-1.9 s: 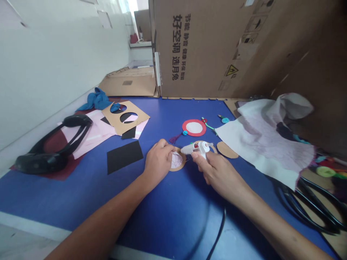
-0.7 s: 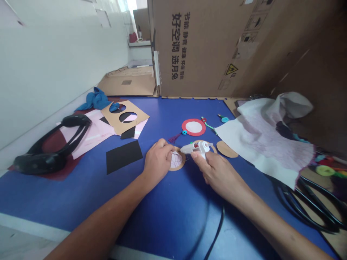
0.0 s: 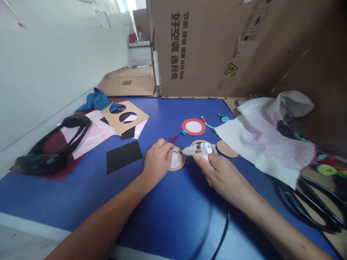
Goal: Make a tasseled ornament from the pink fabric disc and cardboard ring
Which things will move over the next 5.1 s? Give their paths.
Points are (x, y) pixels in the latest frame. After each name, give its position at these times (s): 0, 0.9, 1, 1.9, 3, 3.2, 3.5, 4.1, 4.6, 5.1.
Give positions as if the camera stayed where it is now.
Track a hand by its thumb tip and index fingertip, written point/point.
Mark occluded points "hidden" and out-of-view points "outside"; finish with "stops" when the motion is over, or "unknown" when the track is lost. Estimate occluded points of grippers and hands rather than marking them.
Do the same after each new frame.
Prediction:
white hot glue gun: (201, 150) (211, 145) (212, 145) stops
left hand: (170, 151)/(174, 151) (168, 155)/(177, 154) (168, 155)/(177, 154) (163, 152)/(174, 152) (167, 156)/(177, 157) (169, 160)/(179, 160) (167, 157)/(177, 155) (167, 157)/(178, 156) (167, 159)/(178, 160) (157, 161)/(170, 158)
right hand: (195, 153)/(203, 171) (206, 147)/(207, 166) (206, 147)/(208, 167) (207, 147)/(209, 166) (208, 147)/(210, 167) (209, 147)/(210, 167) (209, 147)/(210, 166) (210, 147)/(211, 166) (210, 147)/(212, 167) (208, 149)/(209, 168)

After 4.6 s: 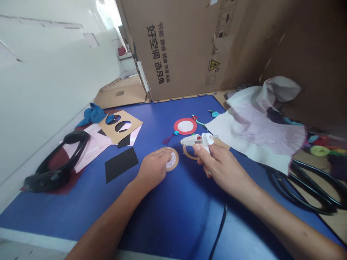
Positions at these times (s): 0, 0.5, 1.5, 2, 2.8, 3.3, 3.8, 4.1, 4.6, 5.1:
white hot glue gun: (201, 142) (199, 143) (195, 152) (194, 154) (193, 155) (188, 159) stops
left hand: (161, 161)/(172, 161) (151, 164)/(164, 160) (158, 166)/(166, 161) (161, 164)/(167, 162) (161, 162)/(166, 165) stops
right hand: (194, 145)/(201, 164) (192, 147)/(199, 165) (187, 155)/(192, 171) (187, 158)/(192, 173) (186, 158)/(192, 176) (180, 164)/(188, 181) (178, 164)/(188, 182) (178, 164)/(189, 183) (179, 164)/(190, 183) (179, 164)/(193, 183)

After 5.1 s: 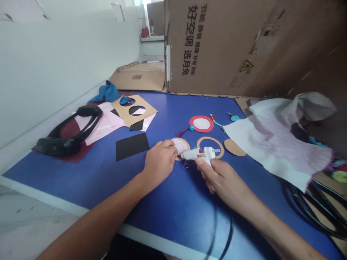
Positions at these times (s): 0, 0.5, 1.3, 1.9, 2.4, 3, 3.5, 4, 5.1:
white hot glue gun: (203, 155) (204, 155) (207, 154) (221, 147) (221, 147) (224, 146) (225, 145) (226, 145) (235, 139)
left hand: (174, 152)/(176, 157) (174, 152)/(176, 157) (173, 152)/(176, 157) (168, 157)/(179, 156) (169, 160)/(178, 159) (169, 160)/(181, 157) (172, 160)/(182, 159) (167, 160)/(179, 161) (168, 162)/(178, 166)
right hand: (197, 157)/(205, 178) (198, 157)/(206, 178) (201, 158)/(208, 178) (216, 147)/(215, 166) (216, 146)/(215, 165) (219, 145)/(217, 165) (219, 144)/(219, 165) (220, 144)/(220, 166) (233, 138)/(220, 157)

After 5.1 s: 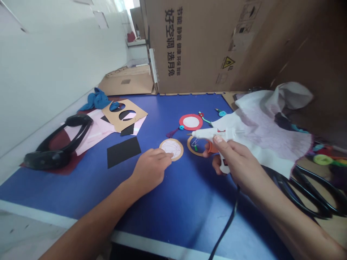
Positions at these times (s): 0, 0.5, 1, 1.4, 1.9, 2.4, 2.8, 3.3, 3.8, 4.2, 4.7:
cardboard ring with pink fabric disc: (171, 149) (171, 149) (171, 149) (169, 149) (169, 149) (170, 150) (169, 151) (170, 154) (170, 159) (171, 160) (168, 164)
left hand: (159, 164)/(169, 167) (155, 162)/(165, 166) (157, 165)/(165, 170) (154, 157)/(164, 160) (157, 161)/(167, 165) (153, 155)/(164, 157) (152, 150)/(163, 147) (162, 162)/(175, 158) (170, 168)/(178, 166) (165, 169)/(176, 170) (164, 169)/(173, 170)

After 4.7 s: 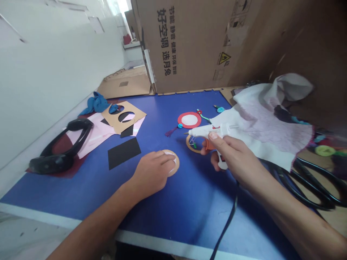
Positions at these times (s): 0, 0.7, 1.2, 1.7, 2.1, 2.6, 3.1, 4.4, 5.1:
white hot glue gun: (213, 132) (213, 133) (213, 132) (213, 132) (214, 132) (213, 133) (213, 132) (213, 134) (205, 141)
left hand: (164, 168)/(172, 168) (167, 170)/(177, 172) (164, 168)/(175, 169) (166, 170)/(179, 169) (163, 169)/(176, 169) (154, 151)/(162, 153) (164, 162)/(171, 166) (172, 155)/(180, 151) (170, 153)/(178, 149)
right hand: (208, 130)/(207, 152) (208, 130)/(206, 152) (208, 130)/(206, 152) (207, 130)/(205, 151) (208, 130)/(205, 149) (208, 131)/(205, 151) (208, 132)/(205, 152) (208, 130)/(206, 148) (199, 139)/(202, 155)

